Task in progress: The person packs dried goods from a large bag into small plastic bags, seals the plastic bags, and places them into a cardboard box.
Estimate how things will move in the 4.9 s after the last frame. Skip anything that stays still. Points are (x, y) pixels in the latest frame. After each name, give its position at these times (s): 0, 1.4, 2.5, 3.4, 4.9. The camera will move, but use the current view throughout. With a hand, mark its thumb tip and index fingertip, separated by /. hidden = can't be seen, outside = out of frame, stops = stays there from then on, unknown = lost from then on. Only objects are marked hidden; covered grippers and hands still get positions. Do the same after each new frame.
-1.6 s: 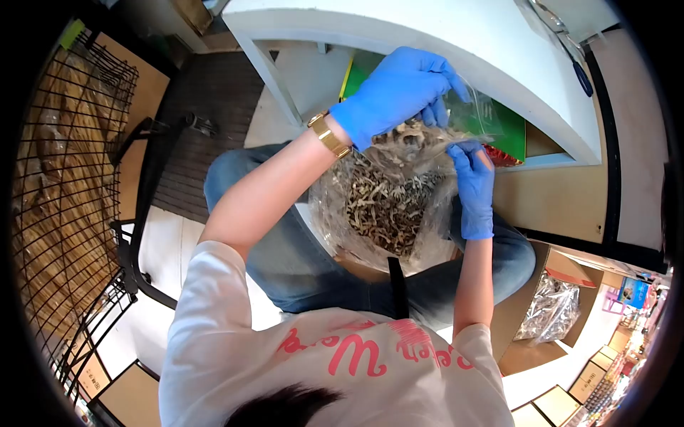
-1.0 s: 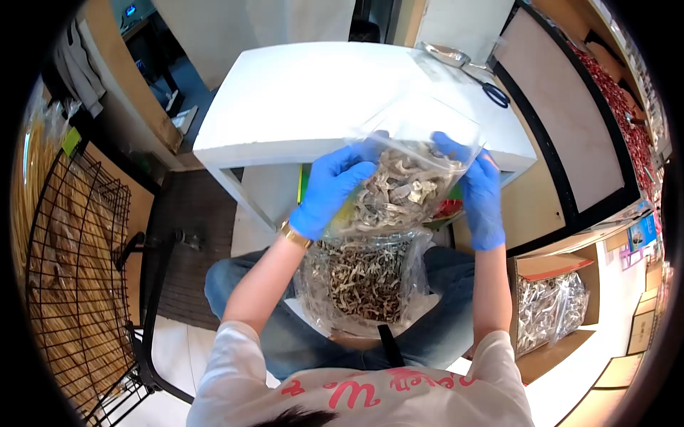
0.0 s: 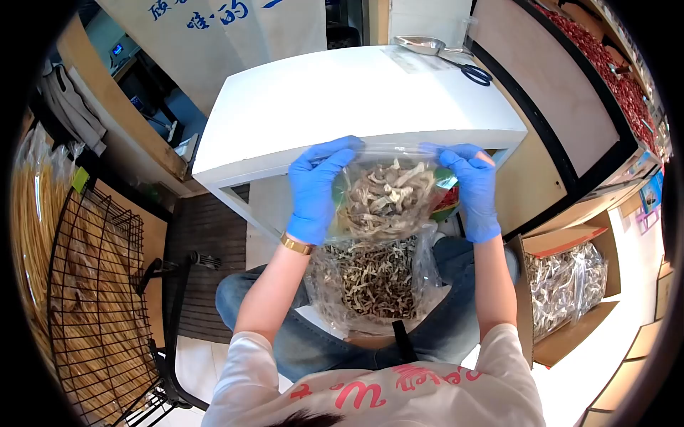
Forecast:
clear zip bag of dried mushrooms: (388, 194) (392, 259) (421, 244) (427, 267) (611, 279)
left hand: (351, 156)/(351, 143) (368, 228)/(365, 224) (392, 251)/(406, 235) (354, 266)/(359, 260) (369, 274)/(361, 271)
right hand: (443, 155)/(439, 152) (402, 234)/(407, 234) (429, 263)/(432, 258) (474, 308)/(481, 302) (594, 296)/(595, 276)

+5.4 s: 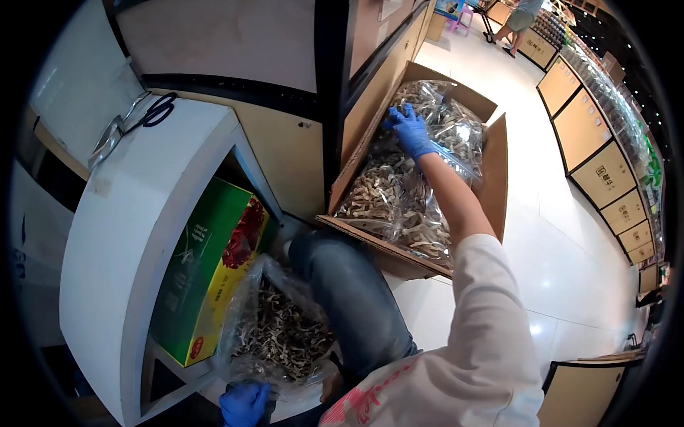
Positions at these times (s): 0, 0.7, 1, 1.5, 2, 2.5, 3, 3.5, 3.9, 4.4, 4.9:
clear zip bag: hidden hidden hidden (190, 312) (199, 360) (227, 371) (239, 373) (249, 368) (265, 369) (261, 376) (260, 366)
stack of empty clear bags: hidden hidden (208, 345) (220, 339) (226, 331) (226, 360) (186, 376) stops
left hand: (263, 391)/(259, 389) (236, 377)/(231, 371) (204, 351)/(190, 336) (186, 331)/(183, 331) (235, 370)/(213, 352) (206, 373)/(212, 365) (273, 394)/(267, 392) (272, 385)/(272, 392) (286, 388)/(283, 390) (275, 378)/(278, 386) (308, 393)/(305, 394)
right hand: (392, 135)/(386, 124) (272, 267)/(252, 263) (220, 333)/(207, 326) (208, 319)/(217, 317) (252, 337)/(237, 318) (261, 321)/(244, 302) (256, 386)/(266, 383) (285, 370)/(280, 370) (294, 372)/(287, 372) (293, 379)/(287, 382) (256, 346)/(253, 355)

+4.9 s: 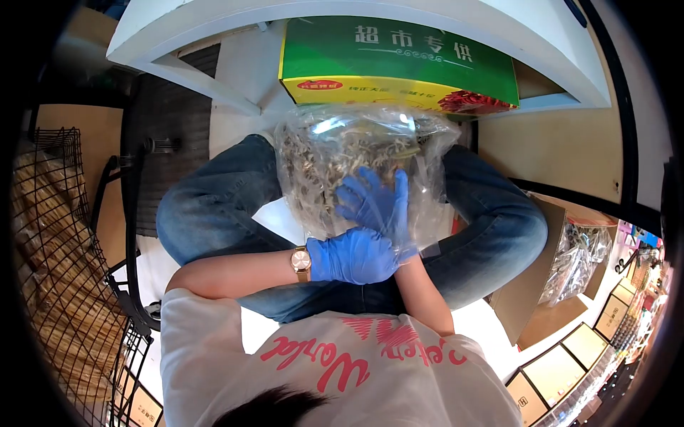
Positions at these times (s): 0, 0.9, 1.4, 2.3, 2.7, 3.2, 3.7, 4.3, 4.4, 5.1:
clear zip bag: (374, 187) (379, 218) (322, 118) (334, 130) (345, 131) (350, 155) (359, 168) (384, 177) stops
handful of dried mushrooms: hidden hidden hidden hidden hidden hidden (434, 182) (411, 173) (411, 175) (428, 158)
left hand: (385, 266)/(380, 262) (385, 247)/(418, 204) (287, 125)/(293, 109) (301, 143)/(307, 100) (323, 140)/(325, 96) (327, 156)/(335, 115) (338, 170)/(346, 127) (360, 189)/(377, 143) (360, 190)/(377, 143) (360, 183)/(371, 136)
right hand: (398, 172)/(365, 165) (373, 235)/(359, 219) (373, 135)/(365, 124) (339, 204)/(340, 183) (349, 196)/(351, 188) (361, 183)/(363, 183) (416, 188)/(431, 169) (400, 195)/(409, 152) (404, 198)/(407, 157) (446, 164)/(456, 137)

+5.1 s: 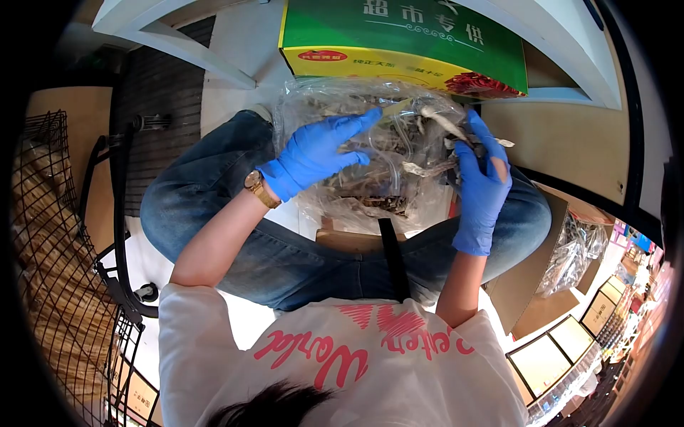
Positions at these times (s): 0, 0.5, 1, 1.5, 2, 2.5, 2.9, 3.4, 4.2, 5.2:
clear zip bag: (390, 152) (389, 151) (393, 153) (332, 103) (368, 119) (367, 113) (370, 115) (366, 120) (369, 138) (391, 162)
handful of dried mushrooms: (440, 139) (413, 141) hidden hidden hidden hidden hidden hidden hidden hidden
handful of dried mushrooms: hidden hidden hidden hidden hidden hidden hidden hidden (488, 183) (437, 172)
left hand: (364, 161)/(380, 111) (365, 160)/(380, 107) (359, 156)/(382, 108) (313, 98)/(315, 54) (348, 123)/(353, 71) (349, 121)/(352, 64) (345, 122)/(346, 69) (348, 125)/(349, 71) (350, 137)/(358, 91) (368, 168)/(386, 114)
right hand: (458, 146)/(471, 119) (428, 173)/(430, 139) (458, 168)/(453, 144) (382, 169)/(388, 151) (361, 187)/(361, 179) (357, 193)/(366, 189) (346, 200)/(358, 198) (363, 190)/(368, 186) (475, 179)/(486, 161) (430, 174)/(439, 140)

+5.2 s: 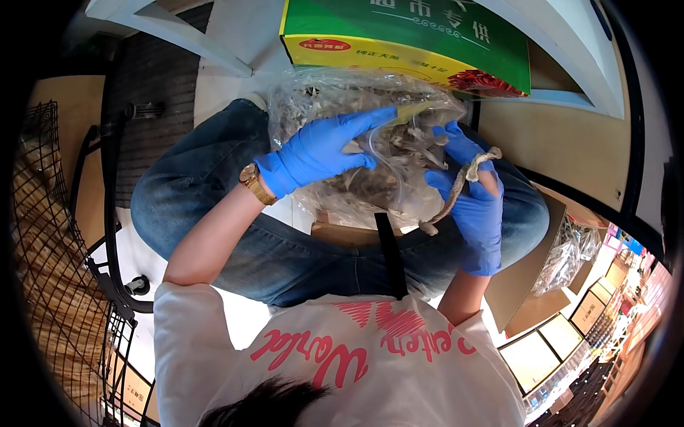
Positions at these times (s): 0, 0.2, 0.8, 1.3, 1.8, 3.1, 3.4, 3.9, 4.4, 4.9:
clear zip bag: (395, 158) (397, 158) (384, 145) (338, 94) (348, 86) (368, 128) (389, 141) (387, 151) (392, 145) (380, 143)
handful of dried mushrooms: hidden hidden hidden hidden hidden (466, 167) (494, 156) (409, 140) hidden hidden
left hand: (371, 163)/(393, 108) (370, 164)/(394, 110) (350, 138)/(370, 91) (317, 101)/(320, 50) (321, 104)/(323, 52) (334, 132)/(348, 82) (353, 148)/(371, 99) (353, 154)/(372, 111) (352, 153)/(372, 109) (343, 149)/(362, 104)
right hand: (436, 173)/(448, 139) (445, 174)/(443, 146) (477, 152)/(485, 126) (373, 156)/(393, 130) (364, 137)/(376, 119) (452, 181)/(476, 161) (475, 160)/(518, 157) (407, 178)/(421, 135) (463, 155)/(466, 138) (400, 165)/(406, 131)

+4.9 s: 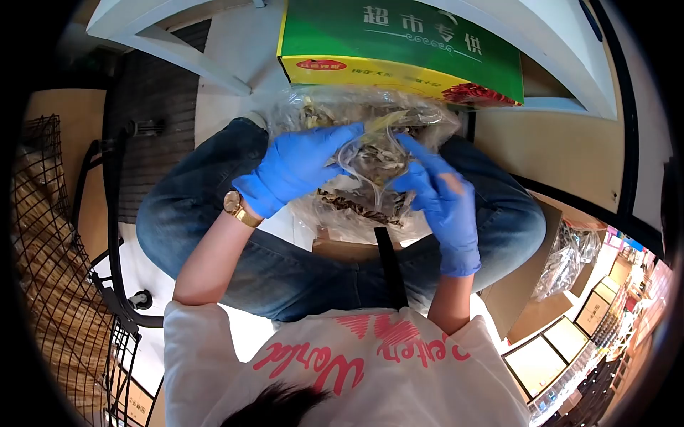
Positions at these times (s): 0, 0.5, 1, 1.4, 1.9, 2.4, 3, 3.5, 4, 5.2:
clear zip bag: (376, 162) (367, 157) (380, 184) (365, 161) (348, 134) (329, 112) (326, 133) (336, 149) (356, 166) (364, 167)
handful of dried mushrooms: hidden hidden hidden hidden hidden hidden (381, 148) (405, 184) (397, 161) hidden
left hand: (341, 169)/(358, 125) (326, 155)/(339, 96) (337, 174)/(360, 163) (321, 195)/(345, 180) (306, 164)/(314, 158) (286, 141)/(297, 130) (297, 145)/(298, 118) (307, 157)/(327, 119) (337, 177)/(356, 131) (340, 184)/(356, 139)
right hand: (395, 183)/(401, 150) (418, 164)/(420, 156) (419, 206)/(401, 198) (435, 164)/(427, 145) (369, 167)/(379, 136) (371, 159)/(383, 141) (369, 157)/(382, 147) (398, 201)/(403, 186) (388, 188)/(404, 169) (393, 191)/(401, 151)

